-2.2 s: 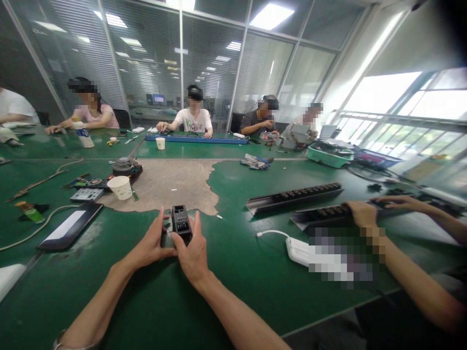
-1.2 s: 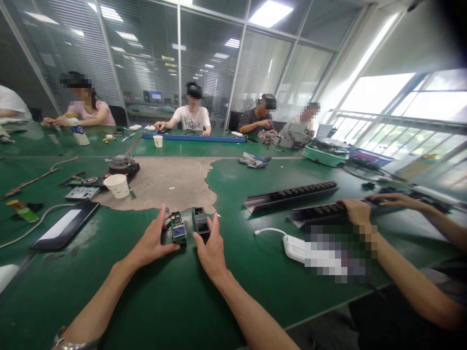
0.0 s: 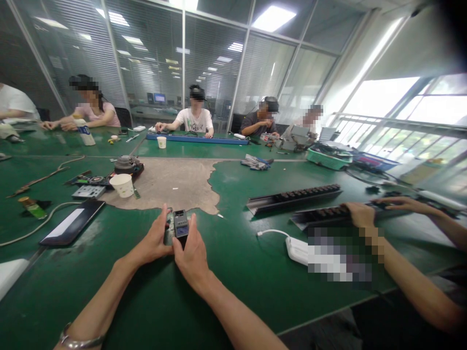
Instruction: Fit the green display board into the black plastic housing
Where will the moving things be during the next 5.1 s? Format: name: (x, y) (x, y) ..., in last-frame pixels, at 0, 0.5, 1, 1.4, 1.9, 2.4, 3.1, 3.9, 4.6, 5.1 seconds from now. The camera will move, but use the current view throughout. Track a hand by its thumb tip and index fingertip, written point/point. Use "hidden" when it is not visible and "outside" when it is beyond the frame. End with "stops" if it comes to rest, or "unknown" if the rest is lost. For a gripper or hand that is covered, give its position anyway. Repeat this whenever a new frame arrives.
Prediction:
black plastic housing: (181, 226) (183, 217) (208, 219) (207, 220) (191, 214) (181, 218) (180, 225) (206, 216) (207, 219) (188, 216)
right hand: (177, 240)/(194, 214) (180, 231)/(202, 207) (205, 231)/(224, 209) (205, 233)/(223, 212) (190, 226)/(209, 203) (177, 228)/(198, 203) (176, 241)/(196, 215) (204, 227)/(223, 205) (206, 232)/(223, 210) (185, 226)/(204, 202)

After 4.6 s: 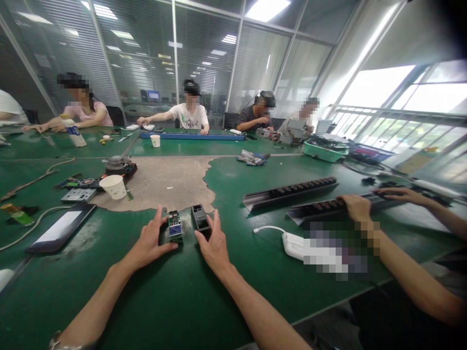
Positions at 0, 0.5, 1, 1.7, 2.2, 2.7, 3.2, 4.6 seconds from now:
black plastic housing: (201, 219) (179, 217) (172, 222) (180, 212) (197, 219) (197, 220) (191, 214) (174, 221)
left hand: (176, 243)/(161, 207) (172, 246)/(158, 207) (156, 227)/(152, 202) (162, 231)/(161, 208) (173, 240)/(158, 203) (175, 244)/(163, 205) (176, 246)/(162, 204) (161, 230)/(164, 209)
right hand: (200, 232)/(217, 209) (177, 228)/(196, 202) (168, 236)/(189, 208) (177, 228)/(201, 204) (196, 231)/(213, 209) (194, 233)/(211, 211) (189, 228)/(210, 205) (171, 236)/(192, 210)

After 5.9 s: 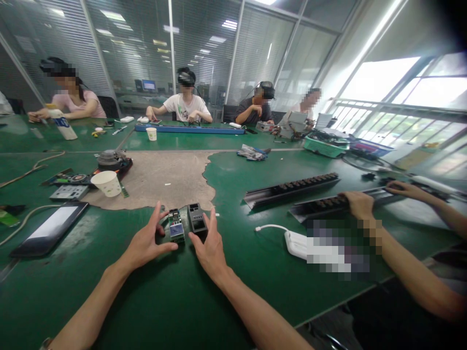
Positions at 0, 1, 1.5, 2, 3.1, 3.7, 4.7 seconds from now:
black plastic housing: (196, 219) (173, 225) (173, 224) (193, 214) (184, 217) (173, 226) (197, 217)
left hand: (173, 241)/(159, 203) (158, 218)/(156, 203) (159, 218)/(157, 204) (158, 218)/(156, 205) (158, 218)/(157, 204) (151, 214)/(152, 205) (162, 225)/(159, 206)
right hand: (194, 234)/(215, 209) (168, 240)/(192, 211) (169, 242)/(190, 213) (190, 230)/(212, 202) (183, 234)/(207, 205) (169, 242)/(190, 210) (193, 230)/(217, 206)

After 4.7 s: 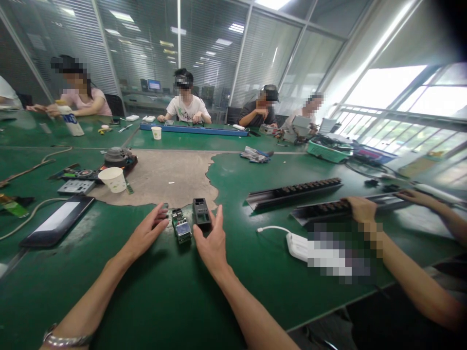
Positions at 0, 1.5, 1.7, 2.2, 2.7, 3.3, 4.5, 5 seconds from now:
black plastic housing: (201, 215) (183, 217) (181, 218) (180, 223) (202, 211) (202, 218) (181, 214) (179, 217)
right hand: (197, 227)/(222, 205) (178, 230)/(202, 204) (175, 233)/(200, 205) (175, 240)/(197, 211) (199, 225)/(225, 201) (195, 236)/(218, 210) (177, 231)/(201, 201) (175, 232)/(197, 202)

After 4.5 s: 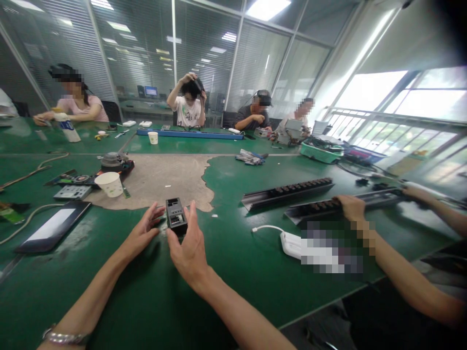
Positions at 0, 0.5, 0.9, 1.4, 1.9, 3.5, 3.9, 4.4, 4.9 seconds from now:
black plastic housing: (176, 215) (174, 218) (173, 227) (172, 222) (200, 219) (172, 227) (172, 226) (193, 215) (199, 220)
right hand: (172, 232)/(195, 202) (170, 233)/(192, 203) (169, 245)/(189, 215) (168, 238)/(193, 211) (199, 231)/(219, 207) (166, 242)/(188, 214) (168, 243)/(187, 216) (191, 229)/(213, 204) (197, 235)/(219, 211)

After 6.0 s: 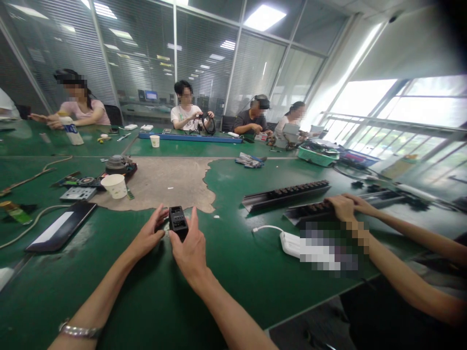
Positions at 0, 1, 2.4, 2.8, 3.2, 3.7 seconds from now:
black plastic housing: (178, 222) (177, 226) (202, 222) (193, 216) (179, 220) (177, 223)
left hand: (166, 229)/(164, 205) (166, 231)/(165, 205) (176, 251)/(171, 208) (176, 248)/(169, 208) (164, 233)/(159, 203) (165, 233)/(161, 203)
right hand: (174, 233)/(196, 207) (173, 242)/(193, 215) (202, 237)/(222, 214) (192, 232)/(215, 205) (175, 232)/(200, 204) (173, 238)/(195, 210)

